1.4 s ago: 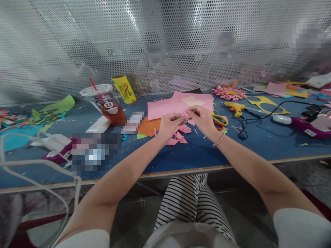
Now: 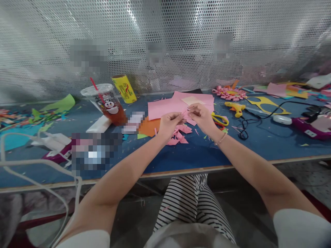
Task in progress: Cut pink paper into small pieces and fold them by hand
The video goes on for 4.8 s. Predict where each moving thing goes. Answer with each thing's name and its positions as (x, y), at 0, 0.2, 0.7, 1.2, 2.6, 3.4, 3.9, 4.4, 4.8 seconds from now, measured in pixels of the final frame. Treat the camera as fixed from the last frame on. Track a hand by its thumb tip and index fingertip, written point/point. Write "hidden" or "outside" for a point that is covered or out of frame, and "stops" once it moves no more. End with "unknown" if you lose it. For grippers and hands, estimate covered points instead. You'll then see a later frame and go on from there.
small folded pink paper piece: (186, 114) (186, 114) (186, 115) (187, 115) (186, 115) (178, 114) (174, 113) stops
scissors with red and yellow handles: (218, 121) (218, 121) (218, 121) (218, 121) (218, 121) (207, 118) (199, 111) (194, 115) (189, 120)
left hand: (184, 116)/(184, 115) (186, 117)/(186, 117) (188, 117)/(187, 117) (186, 117)/(184, 117) (187, 117)/(185, 119) (180, 116)/(179, 113) (176, 112)/(173, 112) stops
right hand: (189, 115)/(189, 109) (187, 116)/(187, 113) (186, 115)/(187, 116) (190, 110)/(187, 113) (188, 114)/(189, 117) (213, 125)/(215, 121) (196, 117)/(201, 117) unknown

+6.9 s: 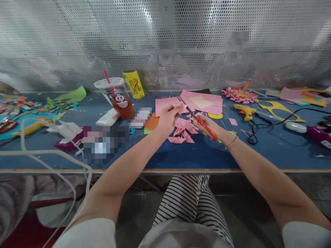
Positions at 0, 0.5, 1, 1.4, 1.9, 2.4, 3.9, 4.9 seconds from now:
small folded pink paper piece: (184, 108) (184, 108) (184, 108) (183, 109) (185, 109) (197, 112) (195, 115) (193, 114)
scissors with red and yellow handles: (198, 119) (197, 119) (197, 119) (196, 118) (207, 115) (210, 118) stops
left hand: (183, 106)/(177, 111) (184, 107)/(180, 111) (184, 107)/(179, 111) (184, 106)/(179, 110) (188, 112)/(188, 109) (191, 121)/(199, 114) (196, 118)/(189, 120) (197, 118)/(192, 120)
right hand: (192, 123)/(198, 125) (193, 123)/(197, 126) (191, 123)/(198, 127) (190, 122)/(198, 127) (208, 115)/(212, 110) (199, 114)/(200, 114) (200, 117)/(200, 113) (199, 118)/(199, 118)

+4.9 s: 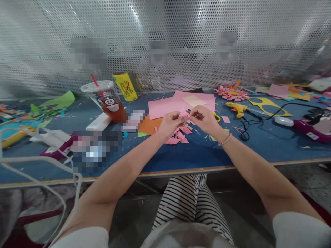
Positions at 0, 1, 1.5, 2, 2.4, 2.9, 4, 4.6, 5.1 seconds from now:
right hand: (192, 118)/(191, 118) (192, 117)/(189, 116) (191, 118)/(190, 117) (192, 118)/(191, 118) (191, 118)/(191, 119) (192, 119)/(188, 119) (195, 122)/(187, 121) (197, 121)/(188, 120) (197, 123)/(188, 124)

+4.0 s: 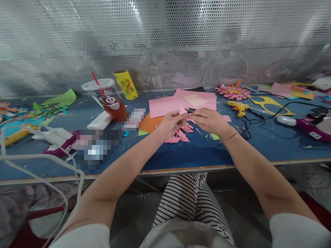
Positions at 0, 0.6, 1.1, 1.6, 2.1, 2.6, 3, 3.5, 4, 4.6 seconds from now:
right hand: (196, 121)/(188, 120) (197, 120)/(189, 119) (197, 122)/(189, 123) (200, 108)/(199, 110) (201, 109)/(202, 111) (204, 109)/(205, 114) (202, 114)/(207, 112) (201, 111)/(203, 112) (189, 117)/(191, 115) (192, 115)/(191, 117)

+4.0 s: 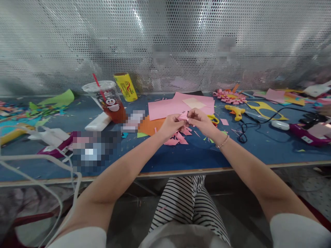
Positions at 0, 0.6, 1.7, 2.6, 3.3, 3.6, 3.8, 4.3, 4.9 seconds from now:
left hand: (186, 124)/(186, 123) (183, 115)/(184, 117) (188, 124)/(185, 120) (188, 122)/(184, 120) (189, 123)/(186, 121) (190, 122)/(186, 120) (188, 121)/(187, 119) (187, 120)/(185, 121) (186, 119)/(184, 119)

